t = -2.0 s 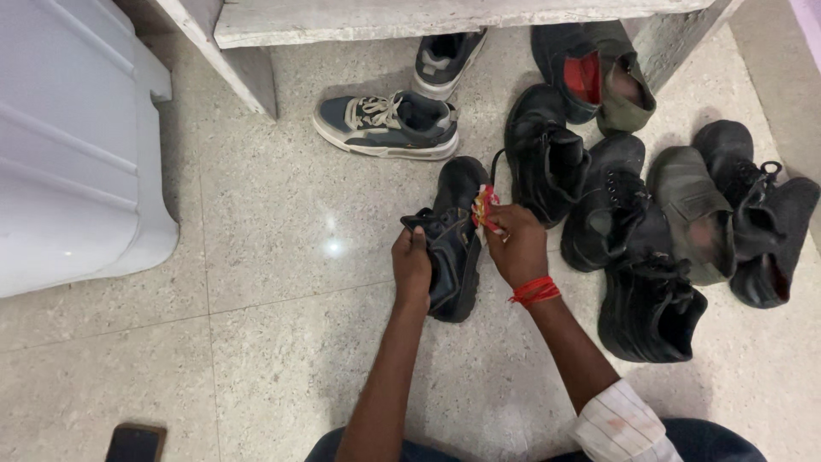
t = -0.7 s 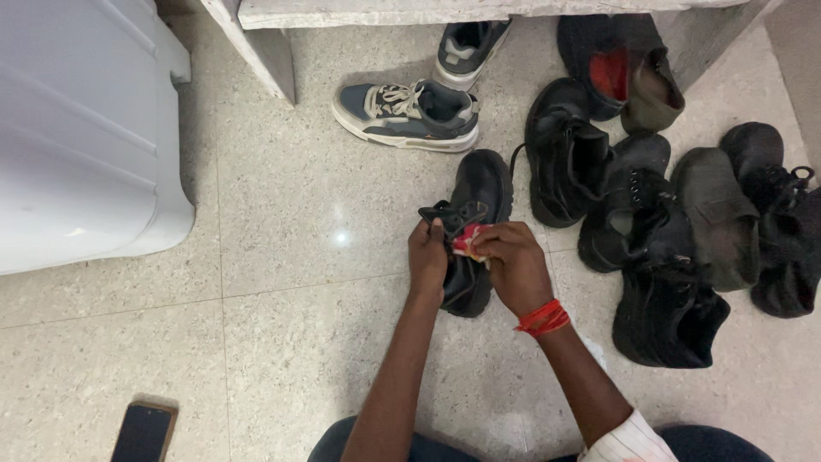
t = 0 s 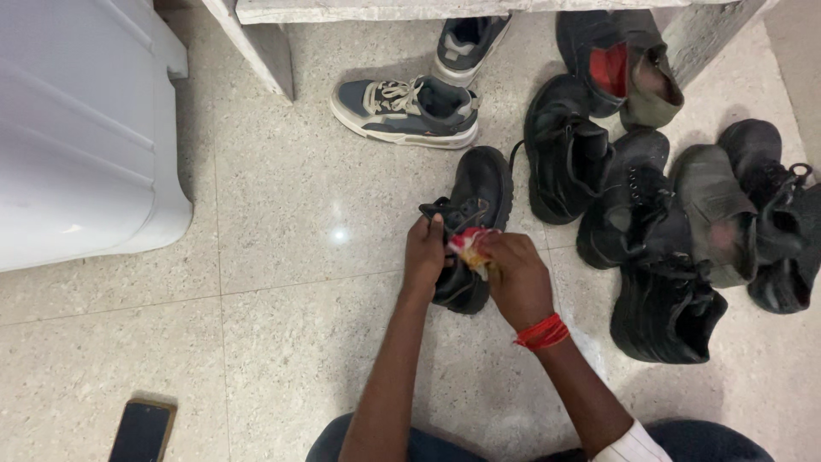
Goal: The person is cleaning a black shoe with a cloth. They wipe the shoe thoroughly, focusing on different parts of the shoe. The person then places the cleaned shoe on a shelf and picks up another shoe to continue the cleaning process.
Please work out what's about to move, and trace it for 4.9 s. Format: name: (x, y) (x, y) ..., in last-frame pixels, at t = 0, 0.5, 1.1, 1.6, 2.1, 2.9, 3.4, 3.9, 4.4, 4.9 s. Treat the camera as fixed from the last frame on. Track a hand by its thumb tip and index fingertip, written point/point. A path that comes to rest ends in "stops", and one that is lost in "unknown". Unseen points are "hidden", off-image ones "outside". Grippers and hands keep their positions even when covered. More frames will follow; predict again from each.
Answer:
red and white patterned cloth: (471, 248) (482, 248) (492, 208) (477, 250) (491, 201) (486, 217) (496, 191) (480, 252) (453, 239) (472, 222)
left hand: (439, 215)/(450, 226) (478, 293)/(457, 270) (473, 274)/(460, 257) (477, 273)/(457, 256) (468, 277)/(450, 251) (466, 276)/(446, 251) (468, 276)/(447, 251) (467, 280)/(443, 262) (459, 293)/(445, 262) (465, 290)/(456, 250)
right hand: (490, 263)/(480, 250) (492, 267)/(475, 252) (498, 221)/(496, 209) (486, 262)/(480, 253) (495, 222)/(482, 209) (493, 231)/(485, 224) (501, 205)/(493, 196) (492, 268)/(477, 257) (468, 250)/(454, 239) (488, 233)/(481, 222)

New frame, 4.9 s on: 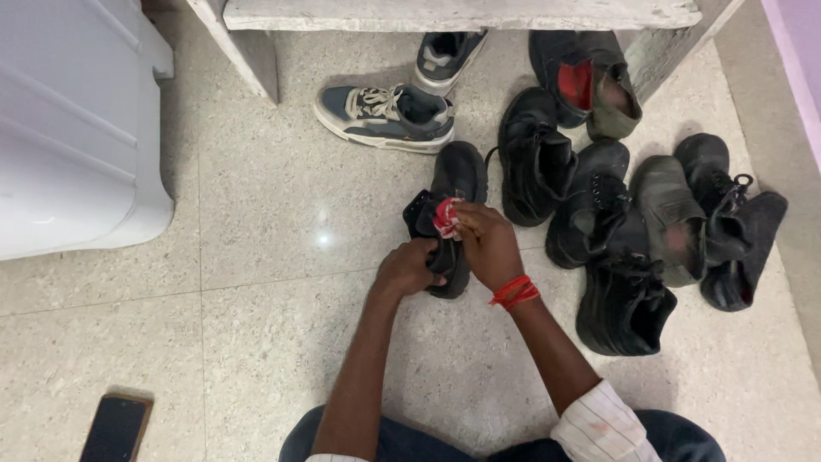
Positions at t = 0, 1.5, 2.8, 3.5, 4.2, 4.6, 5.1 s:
black shoe with tan stitching: (446, 205) (456, 217) (462, 217) (475, 211) (481, 210) stops
red and white patterned cloth: (446, 218) (457, 264) (480, 244) (493, 254) (521, 256) (518, 257) (532, 261)
left hand: (442, 285)/(434, 246) (450, 291)/(449, 273) (457, 293)/(455, 267) (493, 292)/(490, 261) (502, 287)/(494, 263) (503, 283)/(491, 252) (519, 286)/(495, 230)
right hand: (462, 229)/(455, 219) (465, 283)/(458, 271) (490, 257)/(487, 247) (508, 271)/(498, 261) (536, 277)/(526, 262) (532, 272)/(529, 259) (538, 282)/(543, 272)

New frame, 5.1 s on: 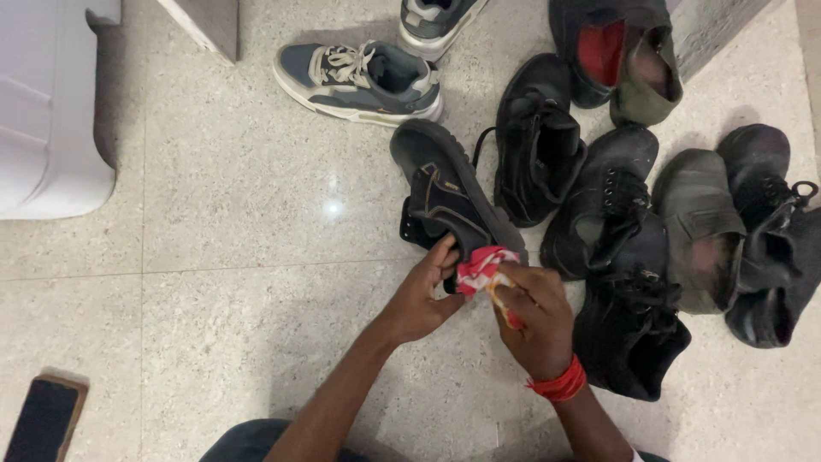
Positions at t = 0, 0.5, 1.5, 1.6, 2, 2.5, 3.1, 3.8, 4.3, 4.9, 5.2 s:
black shoe with tan stitching: (445, 203) (446, 202) (444, 207) (445, 208) (448, 206) (447, 207) (440, 196) (407, 177) (422, 199) (416, 213) (411, 209)
red and white patterned cloth: (486, 271) (496, 259) (506, 261) (529, 253) (483, 279) (498, 275) (534, 249) (404, 261) (444, 292) (465, 288) (414, 278)
left hand: (473, 297)/(455, 227) (472, 298)/(455, 229) (472, 293)/(450, 229) (473, 296)/(453, 231) (470, 293)/(450, 228) (473, 290)/(442, 216) (437, 259)/(413, 202) (386, 228)/(383, 185) (451, 260)/(439, 208) (425, 289)/(431, 267) (407, 254)/(375, 243)
right hand: (492, 296)/(495, 287) (499, 288)/(503, 276) (511, 287)/(513, 276) (531, 275)/(535, 266) (480, 307)/(485, 297) (487, 310)/(495, 300) (527, 268)/(552, 268) (393, 278)/(399, 275) (426, 314)/(431, 315) (472, 299)/(476, 282) (392, 314)/(415, 287)

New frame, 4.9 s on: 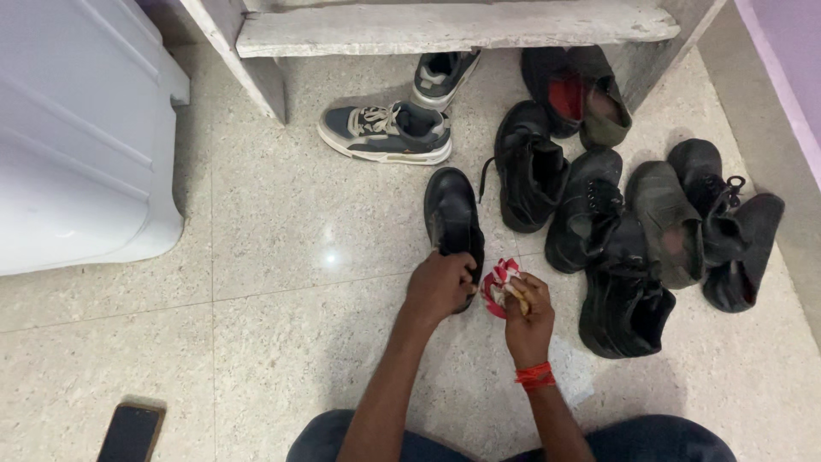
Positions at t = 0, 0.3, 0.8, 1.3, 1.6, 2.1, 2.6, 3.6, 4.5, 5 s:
black shoe with tan stitching: (454, 228) (447, 228) (439, 228) (429, 155) outside outside outside outside outside outside
red and white patterned cloth: (502, 286) (462, 280) (461, 271) (477, 211) (469, 27) outside outside outside outside outside
left hand: (471, 290)/(472, 271) (447, 265)/(417, 261) (433, 261)/(420, 265) (409, 238)/(384, 200) (397, 182)/(333, 95) outside outside outside outside outside
right hand: (509, 294)/(510, 279) (447, 314)/(464, 287) (435, 300)/(447, 281) (443, 245)/(461, 216) (402, 111)/(443, 81) outside outside outside outside outside

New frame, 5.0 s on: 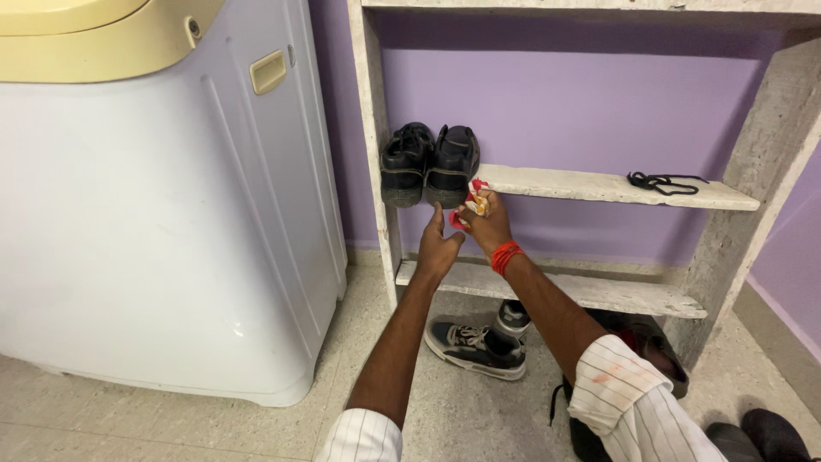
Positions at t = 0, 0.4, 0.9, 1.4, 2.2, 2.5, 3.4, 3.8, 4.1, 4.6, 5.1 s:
red and white patterned cloth: (476, 200) (473, 199) (510, 282) (551, 338) (558, 346) (559, 342) (555, 335) (560, 335) (557, 339) (542, 352) (578, 344)
black lace-up shoe: (584, 436) (584, 436) (584, 436) (584, 436) (584, 436) (584, 436) (584, 436) (556, 310) (549, 317) (547, 331) (542, 332)
left hand: (463, 233)/(435, 200) (467, 241)/(439, 202) (508, 334)/(480, 295) (543, 361)/(524, 323) (527, 353)/(522, 318) (524, 358)/(522, 324) (523, 362)/(522, 330) (522, 361)/(521, 331) (521, 361)/(520, 331) (526, 345)/(528, 314) (536, 351)/(524, 327)
right hand: (459, 205)/(469, 192) (458, 206)/(466, 191) (506, 296)/(507, 279) (546, 356)/(546, 335) (546, 359)/(551, 345) (547, 353)/(552, 342) (552, 350)/(550, 336) (556, 345)/(555, 338) (548, 345)/(554, 342) (541, 360)/(545, 354) (576, 343)/(584, 344)

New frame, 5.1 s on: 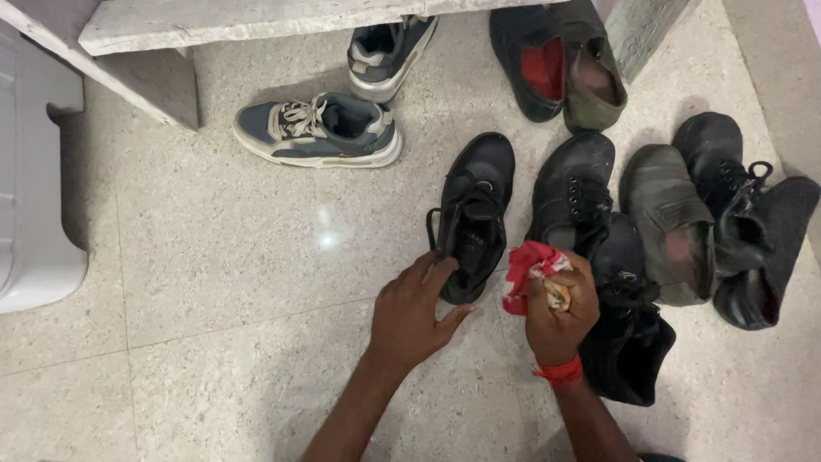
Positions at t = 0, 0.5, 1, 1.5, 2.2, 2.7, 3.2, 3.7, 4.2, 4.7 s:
red and white patterned cloth: (536, 276) (522, 253) (483, 273) (461, 286) (453, 248) (431, 256) (407, 273) (412, 271) (414, 262) (406, 288)
black lace-up shoe: (475, 216) (455, 216) (460, 220) (470, 228) (459, 225) (460, 221) (459, 220) (458, 220) (456, 219) (462, 223)
left hand: (470, 306)/(450, 260) (420, 271)/(418, 259) (410, 285)/(420, 270) (421, 290)/(426, 279) (405, 291)/(400, 273) (405, 299)/(394, 268) (402, 300)/(392, 273) (400, 297)/(389, 263) (401, 298)/(389, 265) (385, 295)/(398, 276)
right hand: (532, 272)/(546, 276) (515, 272)/(540, 239) (481, 294)/(478, 272) (454, 298)/(469, 284) (455, 261)/(458, 245) (433, 273)/(434, 265) (412, 284)/(412, 281) (419, 280)/(415, 276) (421, 273)/(417, 267) (411, 295)/(410, 291)

